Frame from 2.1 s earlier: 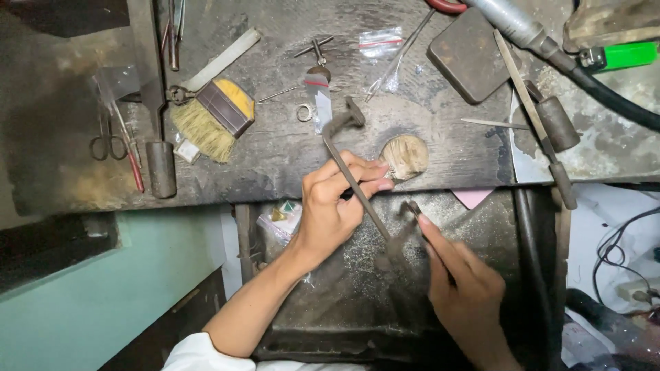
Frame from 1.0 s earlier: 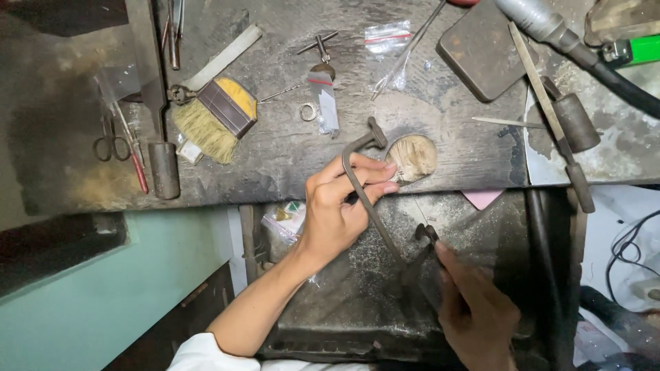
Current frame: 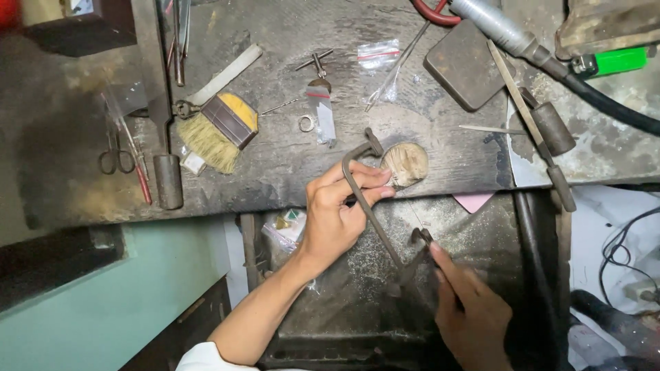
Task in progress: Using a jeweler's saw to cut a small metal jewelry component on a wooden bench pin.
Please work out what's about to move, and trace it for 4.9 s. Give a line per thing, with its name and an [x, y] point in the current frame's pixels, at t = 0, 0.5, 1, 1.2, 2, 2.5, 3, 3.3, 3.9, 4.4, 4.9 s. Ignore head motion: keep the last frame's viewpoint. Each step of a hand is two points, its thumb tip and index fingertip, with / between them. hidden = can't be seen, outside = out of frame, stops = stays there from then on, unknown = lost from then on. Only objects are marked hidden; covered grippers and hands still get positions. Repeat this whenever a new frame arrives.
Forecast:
jeweler's saw: [377, 228] [354, 187] [380, 229] [362, 199] [375, 218] [361, 191] [369, 201] [360, 182] [381, 193] [368, 182] [385, 181]
left hand: [392, 192]/[388, 176] [392, 189]/[390, 175] [392, 192]/[389, 174] [390, 188]/[388, 174] [390, 190]/[388, 176] [389, 189]/[387, 175] [388, 189]/[388, 175] [388, 188]/[389, 174] [378, 182]/[390, 183] [381, 183]/[384, 180] [387, 187]/[381, 185]
right hand: [438, 272]/[435, 249] [422, 234]/[414, 212] [445, 274]/[438, 249] [429, 244]/[421, 222] [436, 270]/[433, 245] [427, 245]/[419, 221] [428, 252]/[424, 226] [423, 234]/[417, 212] [434, 255]/[430, 229] [427, 242]/[422, 219] [426, 239]/[419, 216]

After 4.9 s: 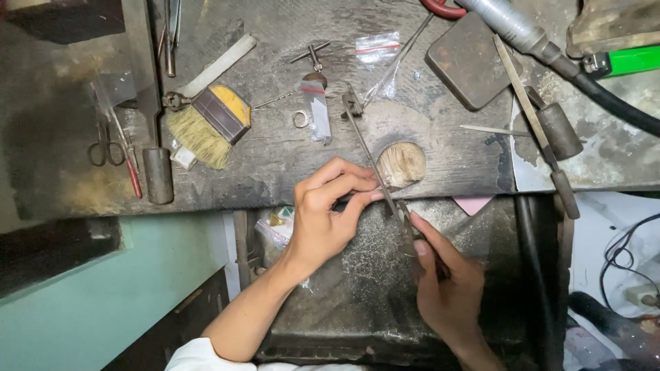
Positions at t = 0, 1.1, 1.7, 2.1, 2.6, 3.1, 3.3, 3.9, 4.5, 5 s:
jeweler's saw: [379, 181] [358, 208] [351, 197] [359, 200] [350, 190] [357, 205] [357, 205] [361, 216] [354, 200] [361, 214]
right hand: [420, 244]/[414, 219] [419, 261]/[414, 233] [419, 251]/[409, 226] [423, 254]/[414, 230] [417, 247]/[408, 222] [422, 257]/[414, 229] [420, 258]/[415, 231] [423, 268]/[417, 239] [418, 256]/[409, 227] [424, 271]/[419, 243]

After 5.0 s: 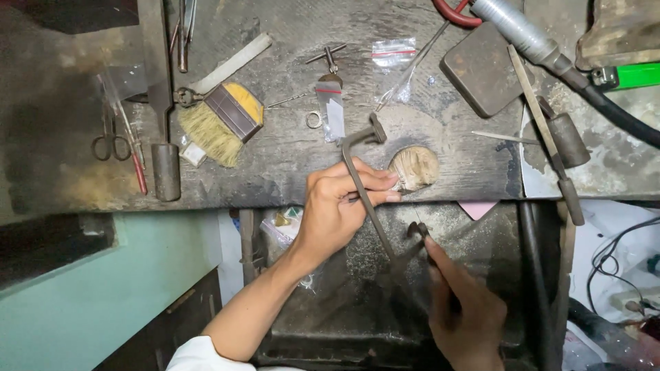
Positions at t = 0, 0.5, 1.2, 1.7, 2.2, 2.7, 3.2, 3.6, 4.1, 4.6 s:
jeweler's saw: [372, 215] [388, 187] [442, 185] [406, 204] [367, 204] [374, 218] [363, 193] [371, 206] [436, 179] [472, 171]
small silver jewelry piece: [400, 184] [400, 184] [399, 184] [398, 185] [399, 185] [399, 185] [400, 185] [399, 187] [398, 185] [388, 178]
left hand: [395, 192]/[397, 187] [393, 189]/[396, 191] [397, 193]/[397, 184] [395, 191]/[394, 185] [398, 194]/[397, 185] [400, 195]/[397, 182] [400, 195]/[396, 181] [400, 198]/[396, 181] [399, 193]/[397, 180] [384, 189]/[384, 171]
right hand: [435, 273]/[429, 245] [433, 257]/[427, 232] [446, 272]/[434, 256] [447, 271]/[439, 244] [434, 260]/[425, 238] [440, 275]/[435, 251] [431, 253]/[420, 227] [435, 267]/[427, 241] [451, 259]/[435, 249] [462, 254]/[450, 236]

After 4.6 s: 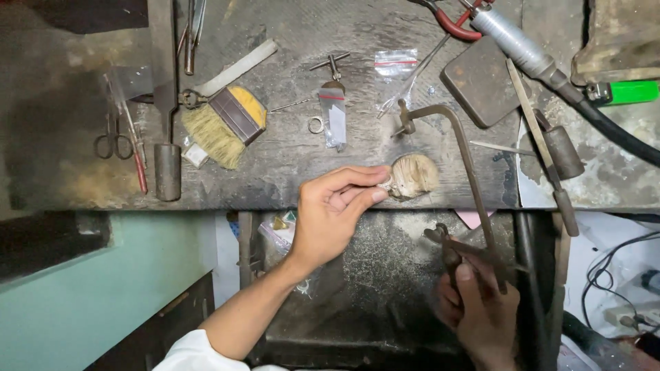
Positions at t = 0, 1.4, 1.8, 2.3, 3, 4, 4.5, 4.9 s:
jeweler's saw: [470, 180] [481, 175] [480, 175] [442, 189] [448, 175] [447, 169] [448, 186] [406, 209]
left hand: [384, 196]/[385, 178] [386, 201]/[380, 177] [390, 207]/[383, 182] [392, 193]/[395, 181] [392, 195]/[393, 187] [391, 193]/[393, 191] [389, 193]/[391, 192] [386, 193]/[389, 196]
right hand: [459, 262]/[448, 244] [461, 257]/[454, 244] [459, 256]/[449, 240] [449, 269]/[440, 295] [432, 265]/[422, 250] [438, 264]/[426, 239] [440, 281]/[432, 260] [438, 284]/[435, 254]

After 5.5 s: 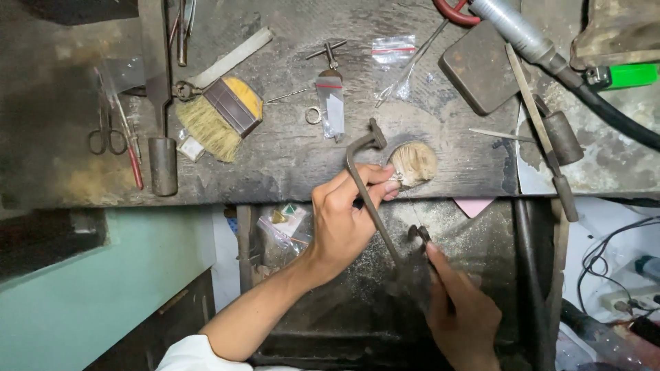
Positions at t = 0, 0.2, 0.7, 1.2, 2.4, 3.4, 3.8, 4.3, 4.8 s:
jeweler's saw: [377, 221] [382, 224] [374, 226] [354, 189] [376, 230] [370, 217] [375, 228] [356, 188] [376, 226]
right hand: [433, 276]/[433, 247] [436, 278]/[434, 249] [440, 276]/[434, 250] [423, 241]/[417, 217] [442, 279]/[438, 257] [440, 264]/[435, 240] [443, 276]/[440, 257] [429, 237]/[423, 215] [442, 270]/[440, 249]

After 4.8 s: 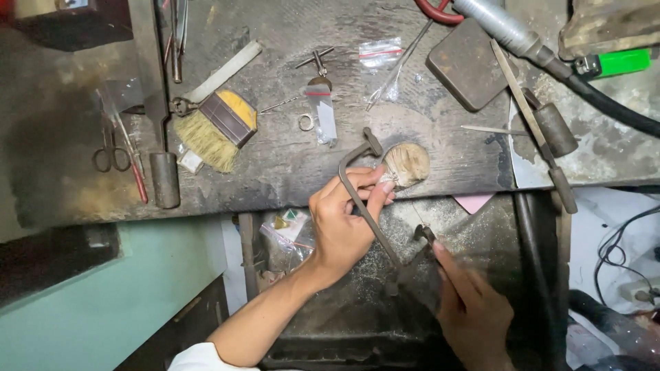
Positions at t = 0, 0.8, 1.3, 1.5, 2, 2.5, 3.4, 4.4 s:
jeweler's saw: [374, 228] [352, 192] [374, 225] [357, 199] [373, 222] [362, 202] [420, 152] [368, 211]
right hand: [442, 268]/[439, 248] [428, 238]/[415, 217] [446, 267]/[439, 247] [435, 243]/[426, 222] [444, 269]/[436, 242] [430, 255]/[425, 230] [430, 241]/[418, 209] [433, 258]/[430, 233]

